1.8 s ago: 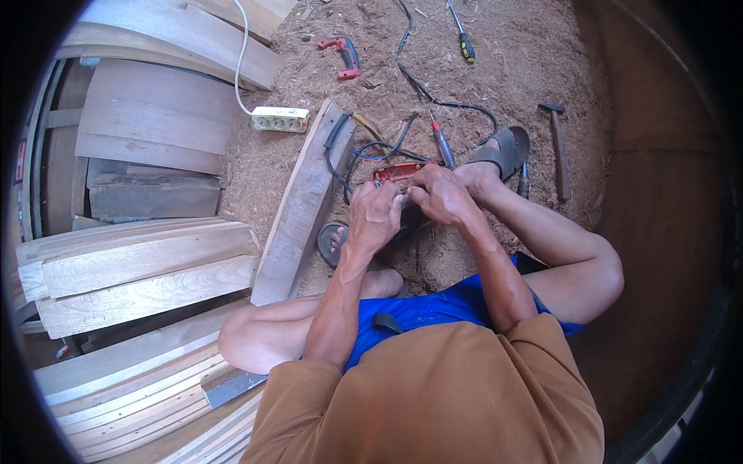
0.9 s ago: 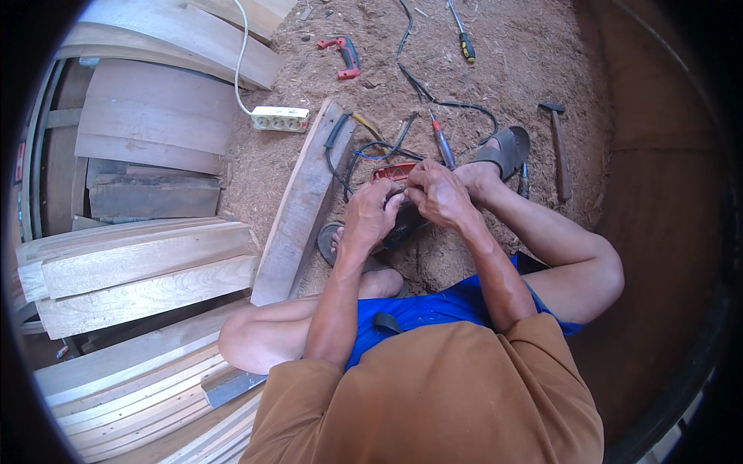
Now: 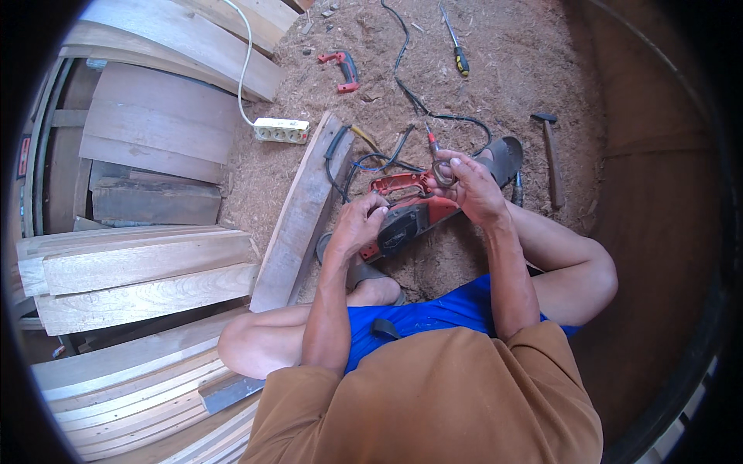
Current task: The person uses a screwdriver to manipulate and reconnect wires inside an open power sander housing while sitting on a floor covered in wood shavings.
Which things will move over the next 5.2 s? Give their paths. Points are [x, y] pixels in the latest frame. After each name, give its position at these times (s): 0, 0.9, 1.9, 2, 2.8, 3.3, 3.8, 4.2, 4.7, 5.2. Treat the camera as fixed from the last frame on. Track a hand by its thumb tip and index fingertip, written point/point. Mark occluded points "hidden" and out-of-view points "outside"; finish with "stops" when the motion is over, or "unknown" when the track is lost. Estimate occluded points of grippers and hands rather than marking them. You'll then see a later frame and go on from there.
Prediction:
roll of black electrical tape: [445, 174] [441, 176] [407, 196] [407, 196] [400, 205] [268, 156] [276, 186] stops
left hand: [383, 210]/[383, 205] [380, 202]/[387, 202] [397, 199]/[395, 184] [396, 198]/[395, 186] [390, 193]/[400, 202] [275, 156]/[274, 163] [280, 185]/[272, 188] [270, 177]/[254, 172] [387, 217]/[383, 203] [361, 218]/[355, 227]
right hand: [454, 159]/[437, 154] [446, 168]/[433, 158] [409, 212]/[409, 167] [409, 213]/[407, 168] [407, 223]/[397, 177] [424, 200]/[421, 172] [434, 198]/[432, 181] [421, 203]/[415, 186] [400, 210]/[400, 205] [412, 180]/[412, 177]

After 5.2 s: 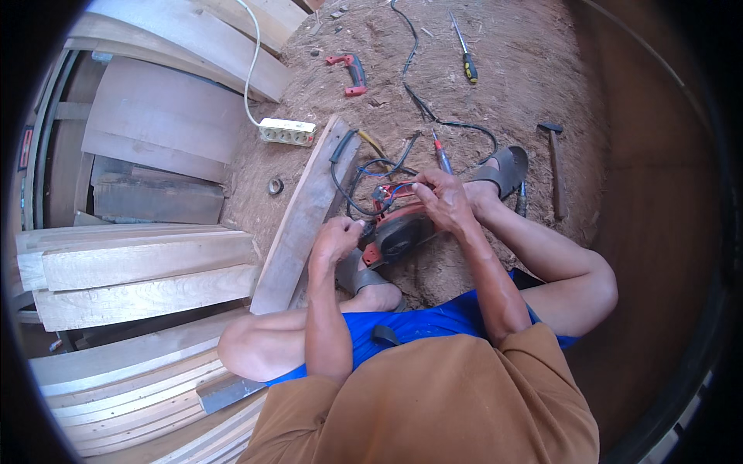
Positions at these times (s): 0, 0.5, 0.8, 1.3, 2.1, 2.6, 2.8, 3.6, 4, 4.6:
red and black power sander: [403, 227] [403, 227] [403, 227] [403, 227] [409, 225] [409, 236] [405, 248] [399, 265] [403, 266] [404, 259]
black power cord with yellow section: [342, 146] [334, 131] [331, 131] [335, 128] [343, 128] [339, 146] [331, 158] [331, 140] stops
left hand: [362, 224]/[356, 233] [344, 190]/[344, 187] [342, 189]/[341, 186] [342, 188]/[341, 183] [378, 202]/[379, 195] [364, 196]/[370, 183] [359, 208]/[363, 189] [366, 237]/[358, 208] [372, 246]/[369, 218] [364, 224]/[372, 216]
right hand: [415, 187]/[415, 185] [406, 189]/[401, 188] [406, 182]/[401, 175] [425, 177]/[421, 167] [430, 185]/[426, 186] [449, 182]/[438, 175] [447, 189]/[438, 185] [428, 216]/[425, 224] [431, 218]/[424, 221] [430, 211]/[427, 217]

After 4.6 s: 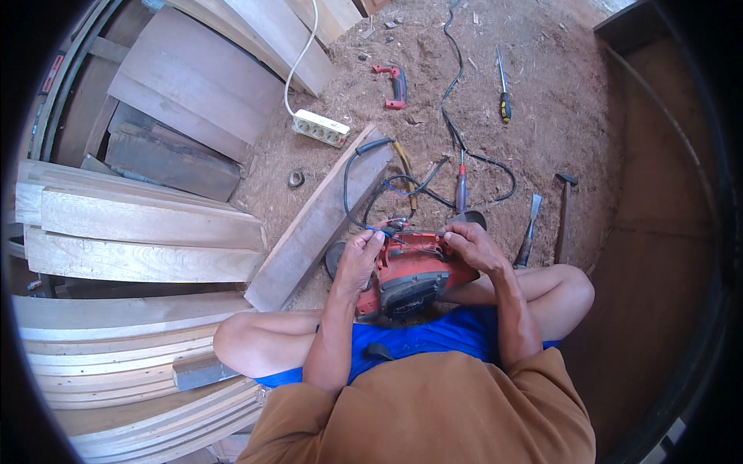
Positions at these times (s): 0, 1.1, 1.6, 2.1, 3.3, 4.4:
left hand: [383, 235]/[391, 229] [388, 231]/[399, 225] [387, 230]/[397, 224] [380, 218]/[394, 216] [386, 232]/[394, 215] [386, 233]/[396, 218]
right hand: [447, 236]/[441, 241] [424, 231]/[415, 214] [422, 232]/[420, 221] [415, 231]/[414, 223] [404, 239]/[393, 216] [399, 226]/[400, 218]

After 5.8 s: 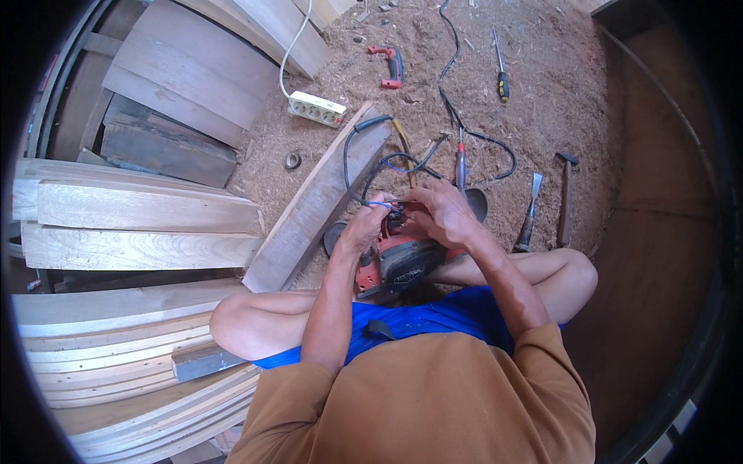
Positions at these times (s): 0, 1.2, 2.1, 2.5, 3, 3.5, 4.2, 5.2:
red and black power sander: [406, 255] [407, 243] stops
left hand: [390, 203]/[399, 203] [387, 194]/[397, 192] [379, 196]/[390, 190] [378, 194]/[385, 196] [378, 199]/[386, 196] [379, 201]/[386, 196] [380, 199]/[384, 194] [387, 207]/[389, 195]
right hand: [416, 214]/[409, 199] [396, 187]/[393, 186] [401, 183]/[402, 183] [399, 208]/[391, 193] [399, 203]/[392, 189] [397, 201]/[393, 190] [401, 203]/[398, 191] [392, 196]/[394, 187]

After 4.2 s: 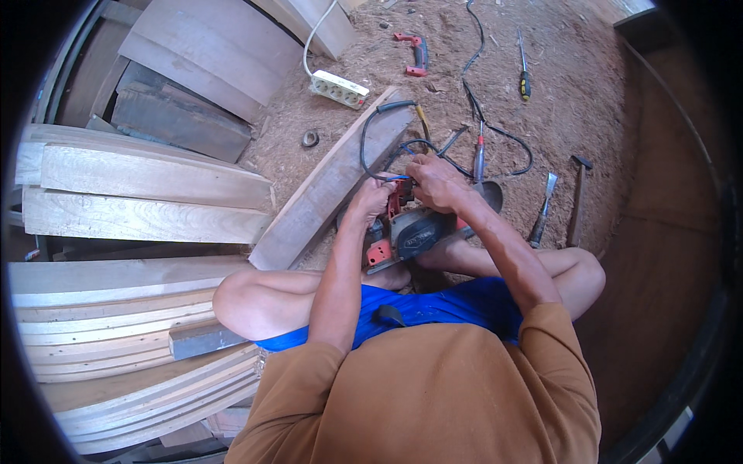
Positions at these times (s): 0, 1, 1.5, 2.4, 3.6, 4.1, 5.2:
black power cord with yellow section: [392, 106] [396, 106] [395, 106] [392, 106] [396, 105] [419, 91] [441, 101]
right hand: [419, 189]/[416, 177] [410, 182]/[412, 174] [414, 187]/[415, 172] [470, 186]/[469, 171] [379, 179]/[390, 173] [426, 167]/[430, 163] [440, 185]/[446, 179]

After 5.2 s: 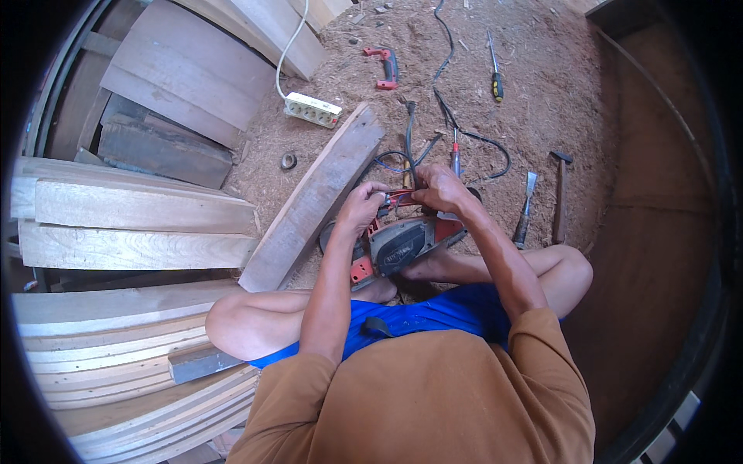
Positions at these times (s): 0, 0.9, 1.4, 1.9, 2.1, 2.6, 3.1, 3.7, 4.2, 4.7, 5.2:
black power cord with yellow section: [410, 113] [391, 108] [387, 110] [441, 118] [455, 132] [458, 133] [457, 135] stops
left hand: [382, 194]/[387, 189] [395, 206]/[394, 200] [396, 206]/[395, 200] [396, 203]/[395, 199] stops
right hand: [416, 196]/[422, 189] [424, 173]/[423, 169] [407, 176]/[391, 168] [444, 179]/[442, 179] [446, 192]/[446, 192] [442, 196]/[443, 197] [441, 191]/[438, 190] [438, 197]/[441, 193] [425, 205]/[432, 198] [425, 200]/[433, 196] [420, 199]/[433, 194]

